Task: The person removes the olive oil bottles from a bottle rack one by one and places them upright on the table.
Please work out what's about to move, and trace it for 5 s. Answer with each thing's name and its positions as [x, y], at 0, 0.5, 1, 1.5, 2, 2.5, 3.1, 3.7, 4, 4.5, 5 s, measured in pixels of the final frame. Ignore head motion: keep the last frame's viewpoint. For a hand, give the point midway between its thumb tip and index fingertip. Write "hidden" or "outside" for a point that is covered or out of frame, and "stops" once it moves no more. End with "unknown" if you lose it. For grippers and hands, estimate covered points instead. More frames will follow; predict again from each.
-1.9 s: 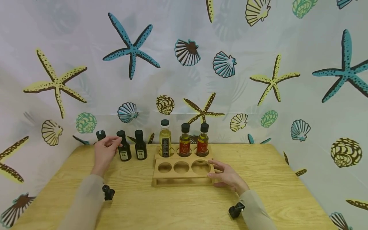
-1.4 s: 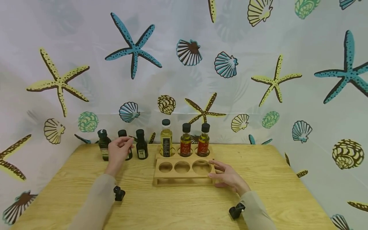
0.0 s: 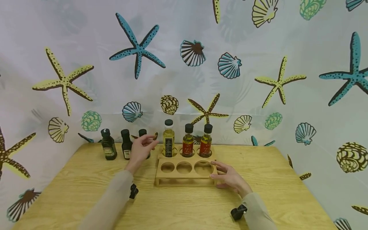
yellow olive oil bottle with black label: [169, 141] [169, 141] [169, 141] [169, 141] [169, 141] [169, 137] [163, 132] [152, 137] [147, 142] [144, 148] [141, 152]
left hand: [151, 136] [159, 134] [161, 131] [161, 132] [160, 131] [160, 127] [153, 123] [143, 127] [139, 132] [136, 137] [134, 139]

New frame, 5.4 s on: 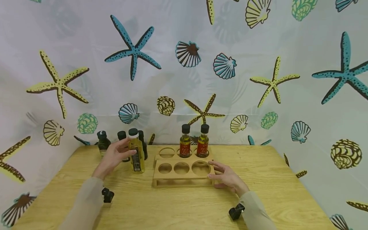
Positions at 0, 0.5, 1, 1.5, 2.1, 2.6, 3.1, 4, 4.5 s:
left hand: [129, 141] [128, 140] [129, 140] [127, 140] [126, 138] [131, 139] [142, 140] [161, 142] [166, 138]

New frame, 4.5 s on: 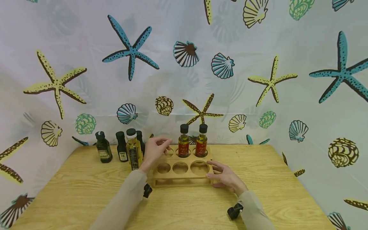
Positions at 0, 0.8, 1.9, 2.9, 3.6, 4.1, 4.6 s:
olive oil bottle with red label: [183, 142] [183, 142] [184, 143] [182, 136] [176, 139] [168, 142] [162, 144]
left hand: [164, 138] [172, 134] [178, 136] [176, 128] [171, 130] [163, 132] [158, 134]

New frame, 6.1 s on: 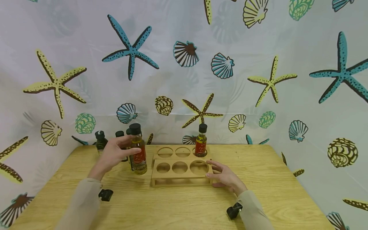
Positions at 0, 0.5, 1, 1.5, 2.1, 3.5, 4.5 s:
olive oil bottle with red label: [138, 151] [127, 153] [121, 155] [118, 156] [114, 155] stops
left hand: [135, 140] [123, 141] [117, 142] [114, 145] [111, 144] [109, 141] [115, 140]

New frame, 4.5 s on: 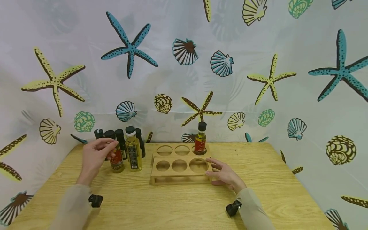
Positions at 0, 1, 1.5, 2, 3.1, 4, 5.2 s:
left hand: [115, 139] [134, 139] [149, 142] [158, 141] [173, 134] [184, 132] [192, 133]

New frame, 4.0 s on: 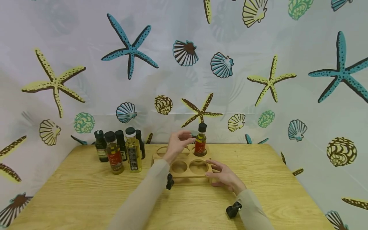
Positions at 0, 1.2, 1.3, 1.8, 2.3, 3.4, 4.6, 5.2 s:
olive oil bottle with red label: [201, 141] [201, 141] [201, 141] [200, 141] [199, 136] [187, 133] [167, 145] [154, 149]
left hand: [184, 133] [192, 135] [193, 134] [194, 134] [191, 127] [179, 124] [162, 135] [151, 139]

